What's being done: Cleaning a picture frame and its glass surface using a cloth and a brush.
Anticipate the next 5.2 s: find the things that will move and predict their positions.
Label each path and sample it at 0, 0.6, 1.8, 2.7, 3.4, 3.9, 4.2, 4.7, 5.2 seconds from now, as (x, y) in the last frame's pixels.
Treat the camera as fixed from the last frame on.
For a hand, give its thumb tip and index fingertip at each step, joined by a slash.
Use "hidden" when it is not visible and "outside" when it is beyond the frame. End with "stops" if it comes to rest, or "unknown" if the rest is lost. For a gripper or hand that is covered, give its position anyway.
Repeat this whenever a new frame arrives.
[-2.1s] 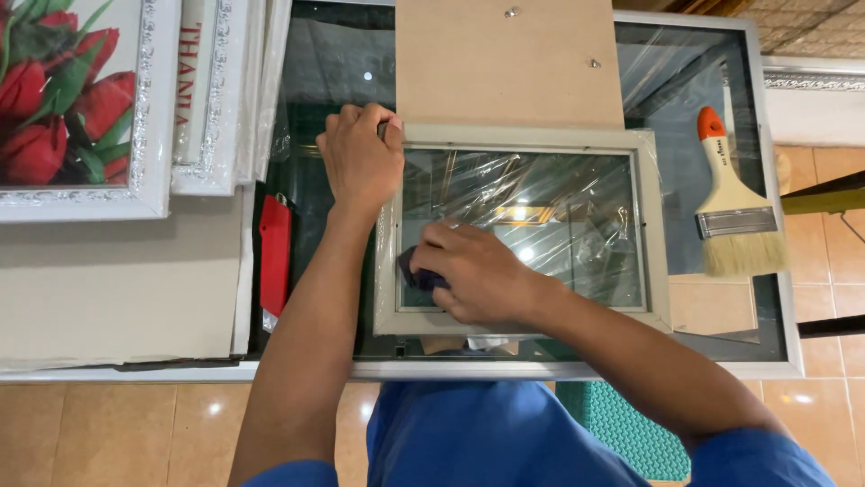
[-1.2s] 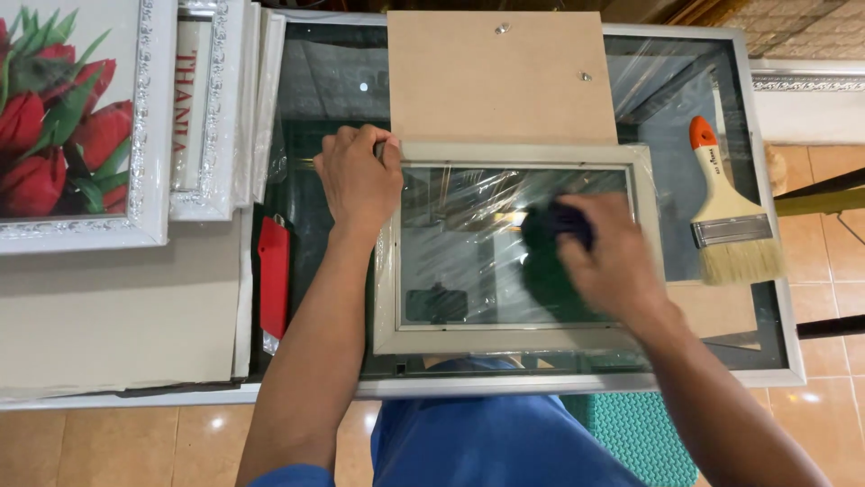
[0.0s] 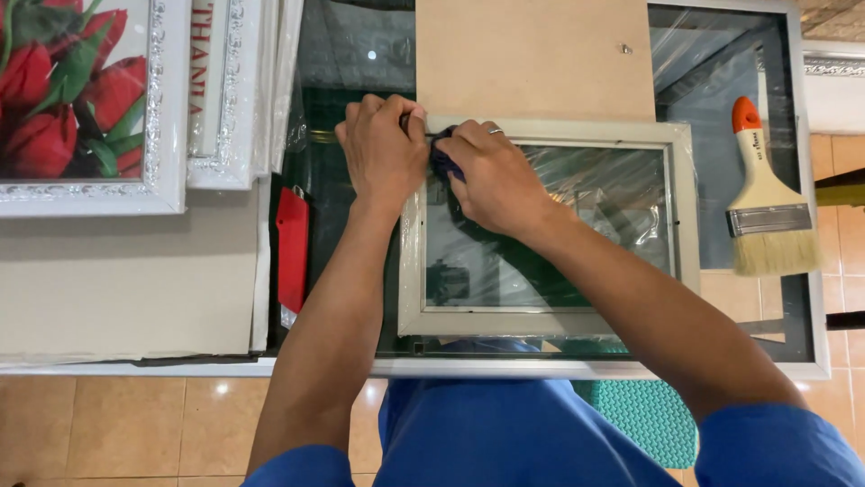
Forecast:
dark navy cloth: (447, 156) (458, 173) (667, 249) (550, 229) (529, 195) (434, 149) (439, 267) (459, 154) (679, 185)
right hand: (453, 170)/(440, 148) (464, 199)/(451, 152) (674, 265)/(655, 244) (553, 250)/(555, 215) (537, 210)/(548, 192) (442, 170)/(446, 153) (469, 287)/(451, 273) (475, 163)/(468, 150) (683, 180)/(673, 169)

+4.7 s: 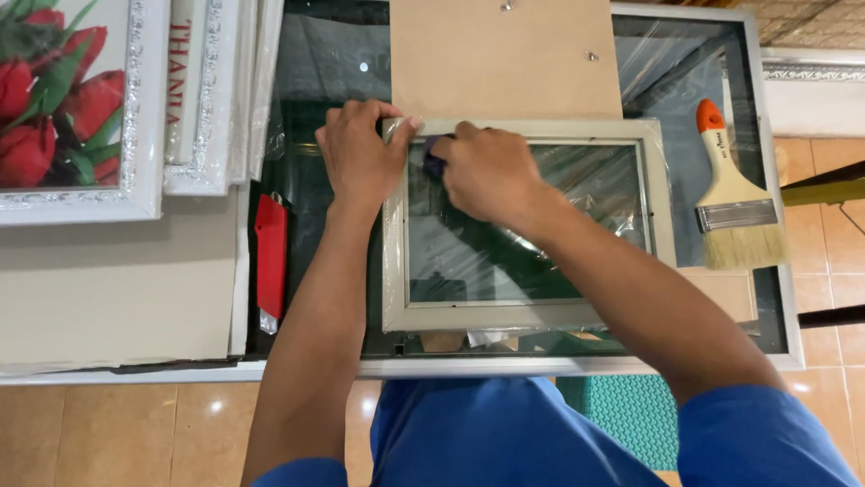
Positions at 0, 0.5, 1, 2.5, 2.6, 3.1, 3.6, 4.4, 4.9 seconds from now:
dark navy cloth: (437, 157) (651, 184) (533, 264) (423, 167) (416, 155) (423, 166) (643, 174) (435, 232) (477, 171)
left hand: (413, 124)/(397, 120) (412, 119)/(396, 117) (408, 119)/(392, 117) (403, 117)/(393, 119) (398, 115)/(389, 118) (405, 121)/(392, 123) (412, 118)/(398, 119) stops
right hand: (452, 166)/(446, 154) (654, 179)/(645, 168) (539, 273)/(523, 268) (428, 182)/(427, 164) (422, 170)/(418, 149) (429, 182)/(425, 161) (653, 171)/(651, 158) (447, 244)/(444, 225) (480, 192)/(484, 172)

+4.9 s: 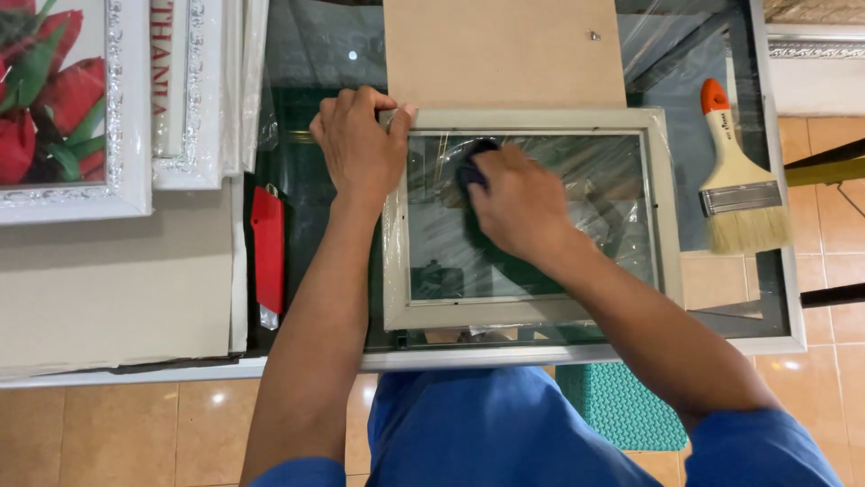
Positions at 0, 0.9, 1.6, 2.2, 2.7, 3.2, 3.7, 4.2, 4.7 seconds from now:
dark navy cloth: (474, 165) (534, 152) (521, 179) (411, 151) (563, 153) (524, 163) (560, 157) (454, 197) (636, 191)
left hand: (407, 110)/(390, 110) (545, 180)/(522, 120) (537, 156)/(525, 157) (414, 149)/(395, 135) (561, 166)/(544, 151) (518, 169)/(500, 152) (561, 183)/(556, 172) (451, 196)/(440, 173) (637, 209)/(635, 194)
right hand: (478, 186)/(481, 166) (536, 168)/(546, 140) (536, 178)/(522, 172) (615, 161)/(626, 137) (670, 154)/(659, 127) (646, 156)/(655, 128) (640, 157)/(651, 130) (648, 158)/(649, 128) (648, 160)/(649, 128)

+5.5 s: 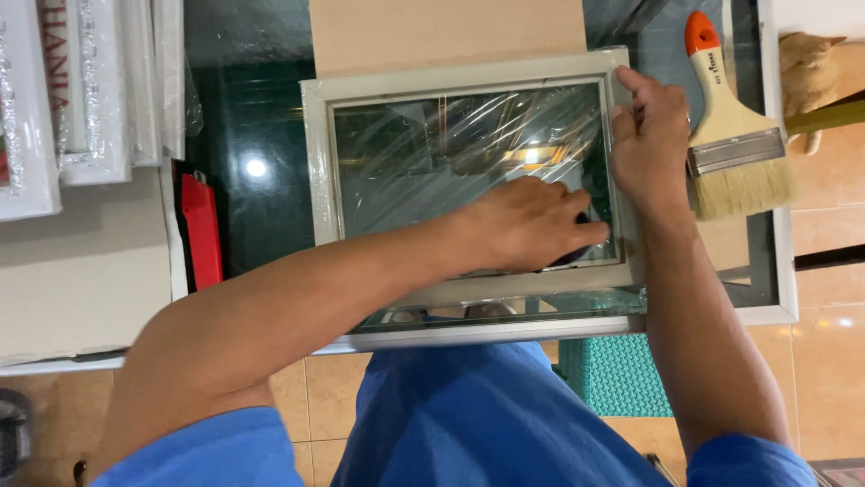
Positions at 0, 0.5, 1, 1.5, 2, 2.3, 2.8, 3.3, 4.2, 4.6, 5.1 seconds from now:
dark navy cloth: (574, 239) (415, 248) (564, 238) (603, 106) (571, 251) (547, 101) (565, 118) (337, 133) (383, 232) (575, 174) (438, 185)
left hand: (571, 235)/(580, 229) (389, 251)/(426, 246) (548, 236)/(567, 225) (579, 121)/(582, 90) (548, 248)/(586, 241) (531, 86)/(543, 58) (320, 92)/(314, 84) (321, 96)/(322, 91) stops
right hand: (623, 115)/(624, 77) (618, 115)/(616, 80) (624, 114)/(622, 75) (627, 114)/(631, 77) (624, 113)/(635, 77) (542, 147)/(568, 70) (567, 149)/(592, 90) (357, 150)/(333, 119) (404, 254)/(372, 219) (584, 180)/(598, 143) (433, 172)/(431, 168)

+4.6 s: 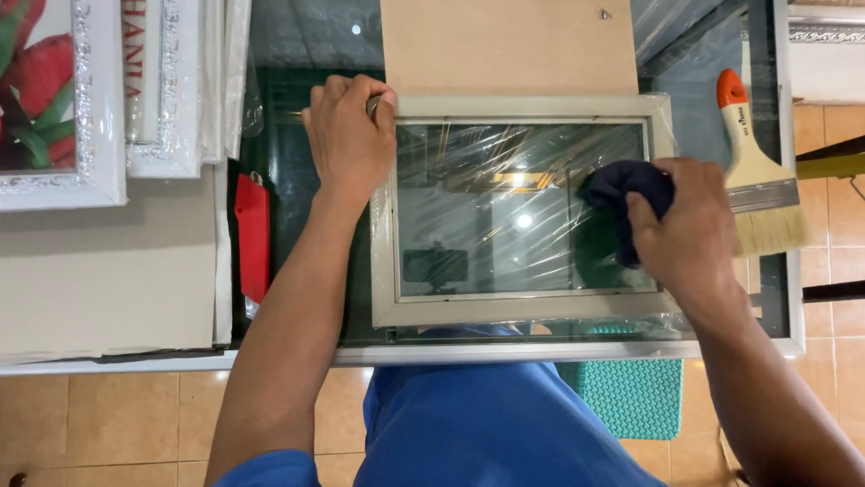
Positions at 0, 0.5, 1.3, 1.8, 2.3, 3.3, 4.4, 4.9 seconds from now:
dark navy cloth: (631, 196) (504, 198) (633, 160) (401, 168) (424, 162) (404, 172) (425, 277) (501, 147)
left hand: (386, 99)/(384, 99) (382, 99)/(381, 100) (386, 98)/(386, 99) (386, 99)/(380, 94) (388, 95)/(381, 93) (385, 92)/(378, 93) (384, 92)/(383, 92) (403, 98)/(380, 95)
right hand: (641, 202)/(657, 170) (499, 185)/(499, 181) (628, 164)/(652, 127) (410, 181)/(396, 155) (421, 168)/(424, 131) (406, 192)/(423, 170) (437, 299)/(429, 289) (508, 143)/(509, 125)

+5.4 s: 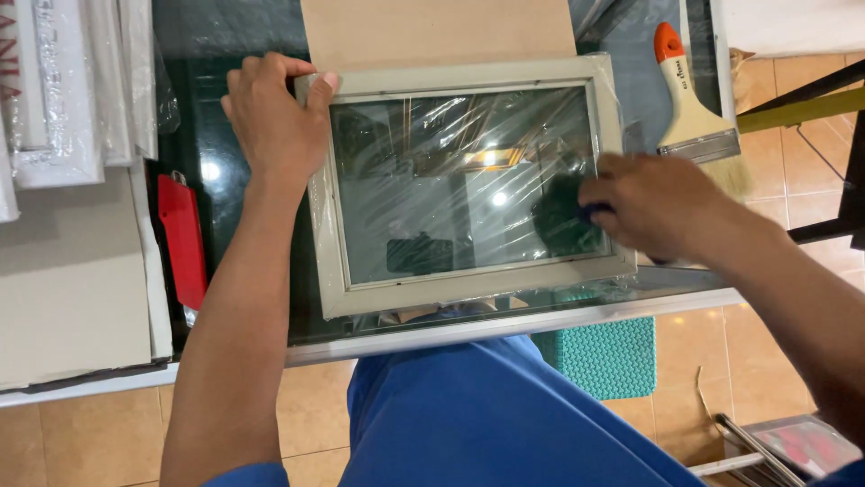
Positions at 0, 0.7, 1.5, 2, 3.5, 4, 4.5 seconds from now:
dark navy cloth: (599, 212) (387, 234) (410, 173) (360, 127) (468, 123) (374, 149) (388, 171)
right hand: (596, 209)/(591, 200) (396, 249)/(383, 237) (415, 181)/(414, 159) (359, 151)/(366, 126) (474, 128)/(481, 111) (452, 152)/(459, 128) (367, 194)/(370, 172)

